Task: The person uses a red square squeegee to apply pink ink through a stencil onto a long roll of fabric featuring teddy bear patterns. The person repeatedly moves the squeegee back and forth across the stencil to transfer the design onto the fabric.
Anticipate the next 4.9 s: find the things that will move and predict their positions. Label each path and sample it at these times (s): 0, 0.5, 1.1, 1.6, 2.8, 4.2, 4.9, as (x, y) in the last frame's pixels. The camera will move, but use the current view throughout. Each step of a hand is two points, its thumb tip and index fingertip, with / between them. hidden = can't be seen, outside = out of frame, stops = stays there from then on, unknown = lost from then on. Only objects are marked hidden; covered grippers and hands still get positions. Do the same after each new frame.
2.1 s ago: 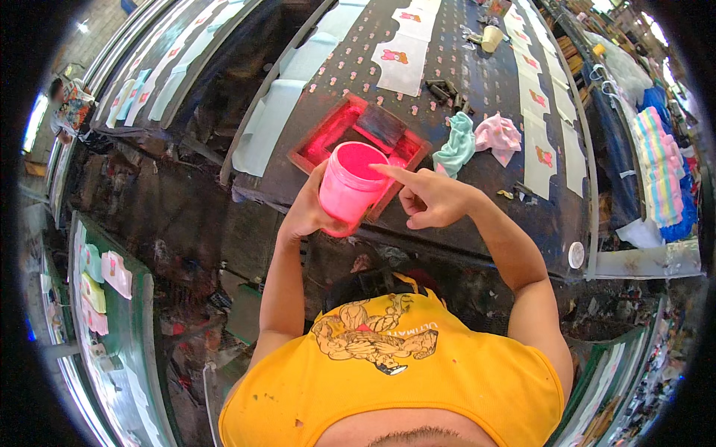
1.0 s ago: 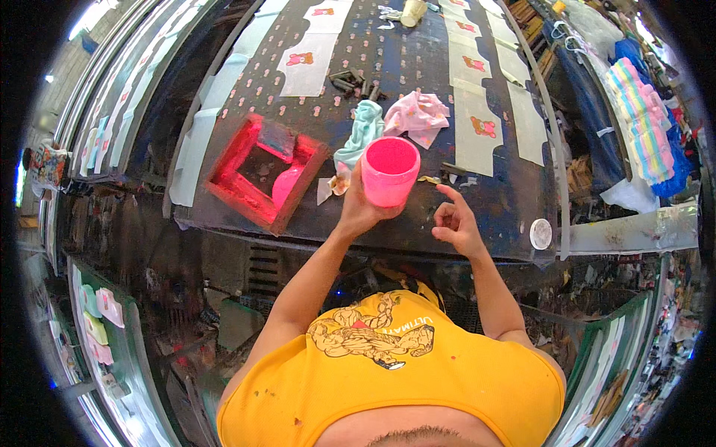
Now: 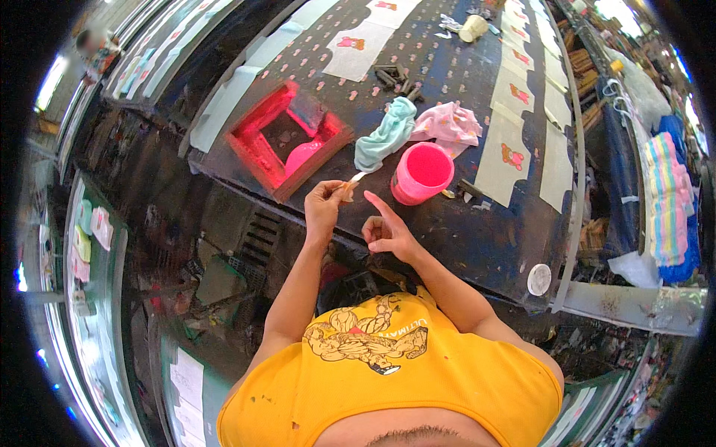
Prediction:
small stained white rag: (349, 188) (360, 182) (358, 193) (360, 200) (359, 202) (350, 172) (347, 168)
left hand: (342, 186)/(343, 184) (362, 194)/(362, 179) (352, 197)/(356, 191) (349, 200)/(355, 197) (331, 191)/(334, 187) (270, 208)/(272, 191) (225, 196)/(234, 188)
right hand: (370, 250)/(365, 193) (359, 221)/(360, 173) (362, 224)/(354, 192) (361, 226)/(356, 208) (365, 209)/(362, 201) (354, 185)/(363, 164) (296, 202)/(293, 178)

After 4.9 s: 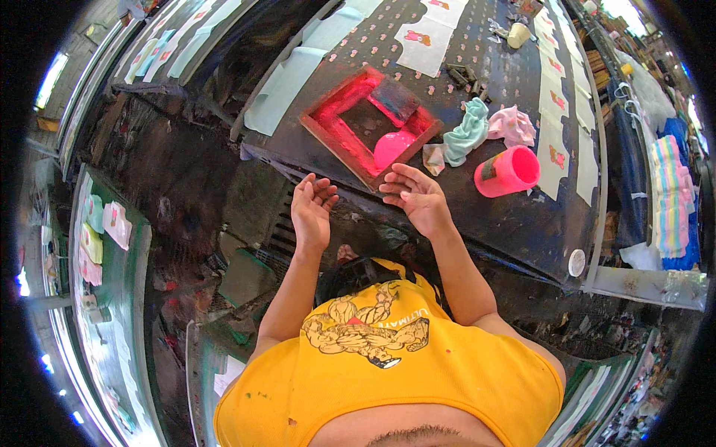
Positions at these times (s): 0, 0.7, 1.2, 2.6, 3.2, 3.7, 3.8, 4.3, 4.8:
red wooden screen-printing frame: (370, 127) (370, 127) (370, 127) (351, 122) (209, 187) (150, 229) (145, 226) (114, 180) (102, 167)
small wooden squeegee: (394, 101) (395, 101) (392, 102) (384, 159) (257, 206) (190, 229) (182, 225) (142, 176) (123, 163)
left hand: (305, 184)/(312, 175) (302, 185)/(305, 180) (318, 169)/(320, 165) (330, 160)/(300, 143) (216, 235)/(187, 229) (170, 264)/(151, 269) (163, 260)/(147, 266) (127, 208)/(115, 219) (110, 189)/(103, 199)
right hand: (404, 191)/(395, 167) (411, 92)/(422, 86) (400, 97)/(412, 93) (438, 119)/(440, 120) (256, 135)/(267, 142) (169, 177)/(183, 182) (162, 176)/(175, 181) (129, 144)/(138, 146) (116, 137)/(125, 138)

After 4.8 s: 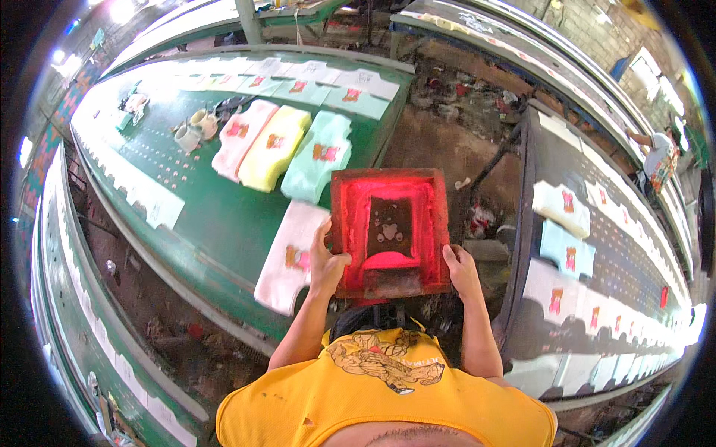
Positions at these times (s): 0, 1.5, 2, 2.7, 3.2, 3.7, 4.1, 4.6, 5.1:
red wooden screen-printing frame: (389, 232) (445, 44) (402, 29) (353, 16) (344, 2) outside outside outside outside
small wooden squeegee: (393, 282) (454, 64) (418, 46) (373, 26) (355, 12) (361, 5) outside outside outside
left hand: (348, 256)/(334, 221) (429, 56)/(416, 45) (396, 46)/(377, 40) (361, 30)/(342, 29) (334, 11)/(323, 8) (345, 2)/outside outside outside outside
right hand: (445, 246)/(443, 249) (469, 52)/(469, 59) (419, 32)/(419, 38) (361, 15)/(360, 22) (363, 6)/(363, 11) (378, 3)/(380, 8) outside outside outside

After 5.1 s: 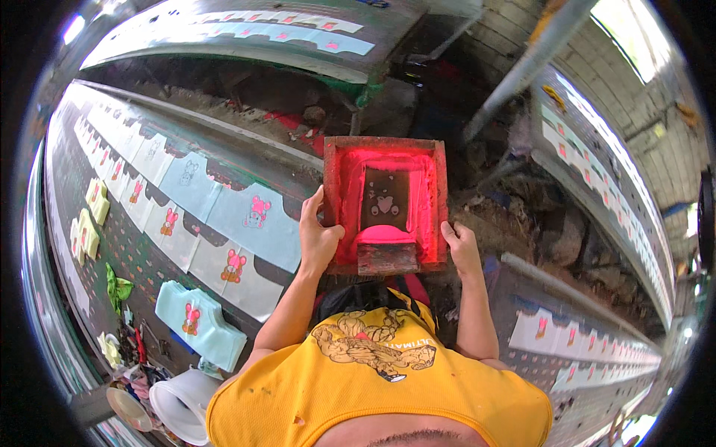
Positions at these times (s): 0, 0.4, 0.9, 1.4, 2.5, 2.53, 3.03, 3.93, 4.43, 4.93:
red wooden screen-printing frame: (385, 205) (374, 124) (350, 100) (282, 141) (194, 180) (194, 179) (195, 183) (197, 184) stops
small wooden squeegee: (387, 258) (399, 158) (388, 117) (326, 133) (215, 154) (214, 153) (214, 156) (208, 154) (194, 177) (191, 186)
left hand: (338, 229)/(323, 188) (348, 155)/(321, 131) (349, 130)/(314, 126) (307, 175)/(275, 194) (224, 182)/(214, 213) (223, 180)/(213, 211) (223, 184)/(217, 215) (222, 181)/(217, 213) (225, 184)/(221, 213) (228, 186)/(223, 216)
right hand: (444, 222)/(446, 237) (423, 115)/(420, 124) (384, 78)/(385, 86) (296, 98)/(299, 104) (184, 151)/(177, 160) (183, 151)/(177, 160) (185, 154)/(180, 163) (203, 145)/(198, 153) (189, 169)/(185, 177) (186, 176)/(184, 184)

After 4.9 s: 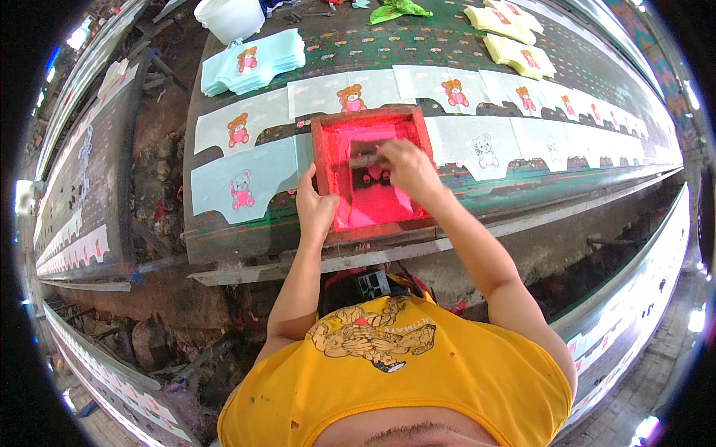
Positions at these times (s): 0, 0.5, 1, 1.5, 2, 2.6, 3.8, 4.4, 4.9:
red wooden screen-printing frame: (373, 171) (377, 169) (389, 160) (477, 157) (478, 158) (472, 158) (475, 157) (515, 148) (543, 153)
small wooden squeegee: (371, 160) (376, 210) (398, 211) (483, 198) (484, 198) (488, 191) (491, 191) (521, 188) (548, 187)
left hand: (329, 198)/(311, 165) (334, 192)/(317, 164) (345, 188)/(326, 149) (444, 177)/(426, 142) (440, 177)/(421, 144) (440, 176)/(422, 145) (442, 174)/(424, 144) (486, 167)/(470, 133) (520, 168)/(507, 141)
right hand: (392, 165)/(384, 155) (400, 217)/(389, 201) (451, 178)/(454, 174) (518, 172)/(518, 168) (520, 175)/(520, 169) (504, 194)/(499, 183) (505, 199)/(502, 185) (550, 170)/(549, 164) (570, 172)/(569, 165)

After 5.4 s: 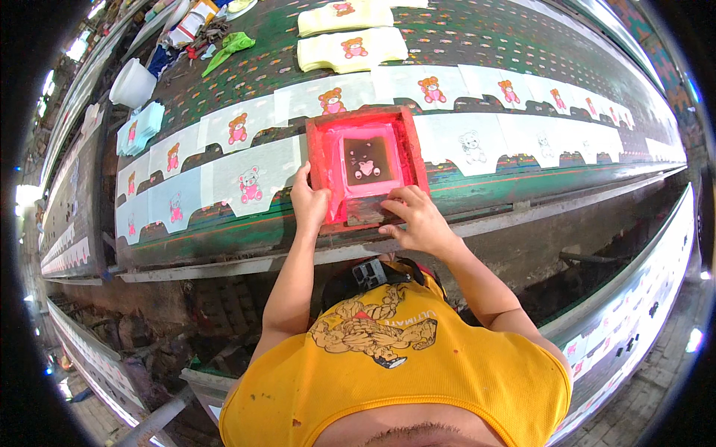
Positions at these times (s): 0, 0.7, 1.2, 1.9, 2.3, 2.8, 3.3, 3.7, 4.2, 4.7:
red wooden screen-printing frame: (366, 168) (367, 169) (368, 168) (370, 165) (450, 150) (463, 155) (453, 156) stops
small wooden squeegee: (374, 209) (361, 138) (367, 191) (379, 209) (458, 193) (469, 195) (476, 190) (467, 151) (467, 148) (478, 189)
left hand: (323, 189)/(309, 162) (325, 187)/(311, 164) (326, 188)/(310, 164) (329, 186)/(313, 156) (409, 170)/(392, 139) (426, 175)/(409, 146) (417, 172)/(401, 147) stops
right hand: (392, 221)/(389, 203) (376, 141)/(372, 134) (389, 195)/(377, 183) (428, 186)/(434, 179) (498, 175)/(499, 165) (507, 179)/(508, 169) (489, 200)/(487, 184) (482, 158)/(479, 150) (481, 153)/(478, 148) (493, 198)/(488, 183)

